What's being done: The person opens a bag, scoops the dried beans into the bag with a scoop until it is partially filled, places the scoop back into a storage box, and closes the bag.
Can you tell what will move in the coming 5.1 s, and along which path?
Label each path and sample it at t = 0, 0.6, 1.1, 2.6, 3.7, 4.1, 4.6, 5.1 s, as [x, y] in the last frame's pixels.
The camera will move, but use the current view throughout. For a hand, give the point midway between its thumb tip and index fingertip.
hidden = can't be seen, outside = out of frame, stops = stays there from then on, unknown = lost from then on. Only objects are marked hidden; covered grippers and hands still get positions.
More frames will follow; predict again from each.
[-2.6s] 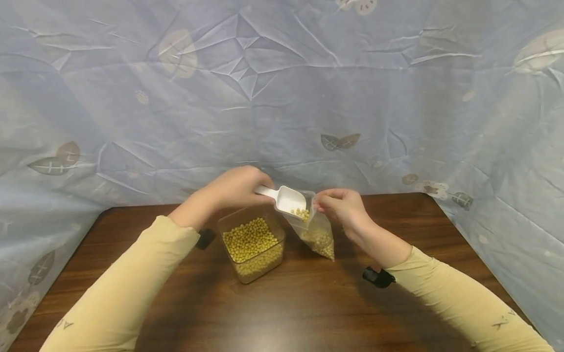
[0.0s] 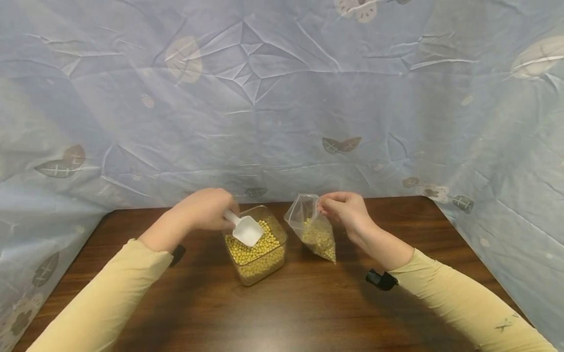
white plastic scoop: [245, 229] [256, 240] [259, 243] [263, 242] [257, 238] [255, 236] [254, 230] [263, 211]
left hand: [232, 225] [248, 238] [249, 245] [250, 242] [240, 238] [238, 236] [237, 232] [247, 214]

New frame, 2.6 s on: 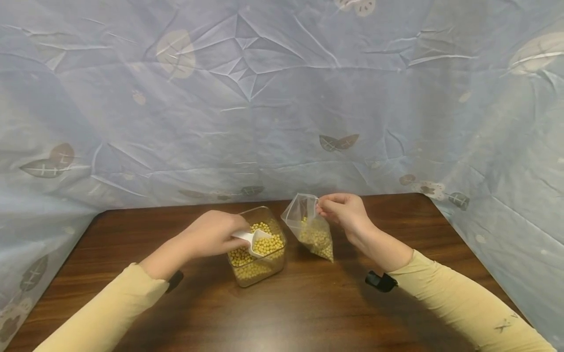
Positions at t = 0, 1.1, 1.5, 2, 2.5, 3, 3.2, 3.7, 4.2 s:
white plastic scoop: [260, 242] [253, 238] [252, 236] [250, 229] [260, 210] [282, 209] stops
left hand: [247, 242] [236, 238] [235, 236] [233, 232] [243, 214] [267, 209] [272, 209] [274, 209] [266, 211]

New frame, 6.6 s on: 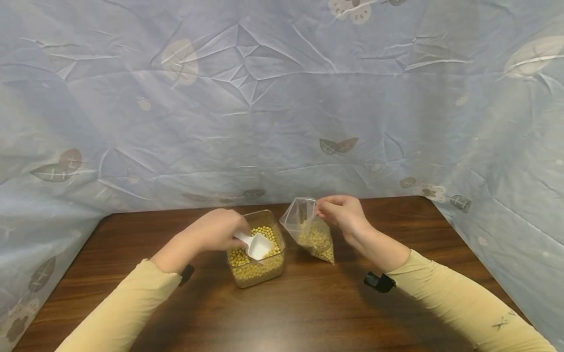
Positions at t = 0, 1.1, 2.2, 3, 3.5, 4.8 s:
white plastic scoop: [256, 245] [262, 247] [259, 237] [257, 225] [271, 205] [286, 209]
left hand: [245, 245] [253, 249] [242, 236] [242, 226] [255, 208] [270, 207]

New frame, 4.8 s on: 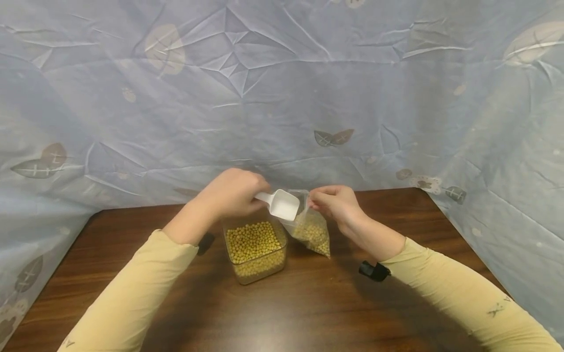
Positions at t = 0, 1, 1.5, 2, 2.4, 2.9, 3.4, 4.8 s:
white plastic scoop: [281, 203] [248, 207] [242, 229] [248, 235] [255, 241] [260, 243] [260, 242] [261, 232]
left hand: [264, 202] [231, 207] [227, 226] [235, 231] [244, 236] [251, 245] [251, 242] [247, 233]

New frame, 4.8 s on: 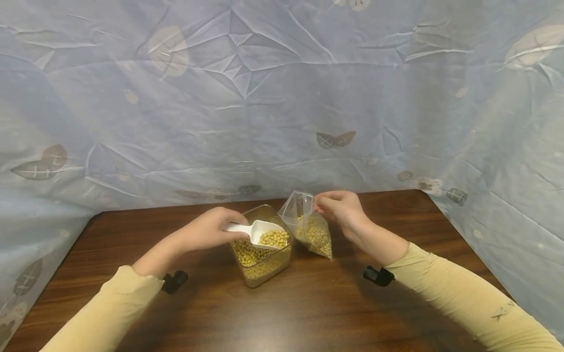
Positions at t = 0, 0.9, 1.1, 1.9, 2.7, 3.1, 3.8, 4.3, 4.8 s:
white plastic scoop: [264, 234] [260, 230] [259, 228] [284, 204] [276, 206] [254, 221] [258, 247] [254, 243] [254, 243]
clear zip bag of beans: [309, 225] [309, 225] [309, 224] [312, 228] [312, 226] [310, 225] [315, 223] [320, 228] [328, 232]
left hand: [250, 235] [244, 233] [243, 230] [267, 204] [255, 207] [235, 221] [250, 229] [302, 233] [316, 221]
right hand: [315, 200] [315, 199] [314, 199] [314, 198] [315, 198] [317, 197] [322, 192] [329, 194] [333, 198]

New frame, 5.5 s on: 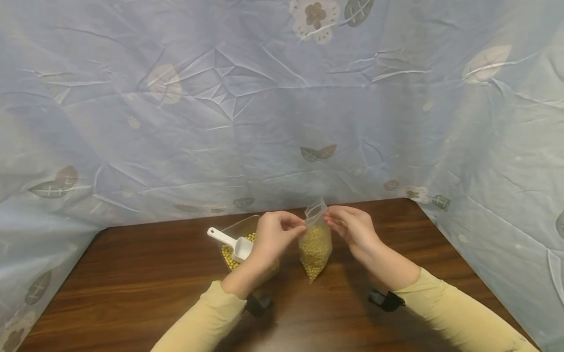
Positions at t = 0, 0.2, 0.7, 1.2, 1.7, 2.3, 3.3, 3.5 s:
clear zip bag of beans: [315, 242] [311, 243] [304, 247] [310, 251] stops
left hand: [303, 226] [299, 226] [291, 225] [286, 228] [282, 231] [286, 230] stops
right hand: [327, 209] [331, 211] [331, 218] [334, 223] [331, 226] [328, 227] [324, 225] [321, 226]

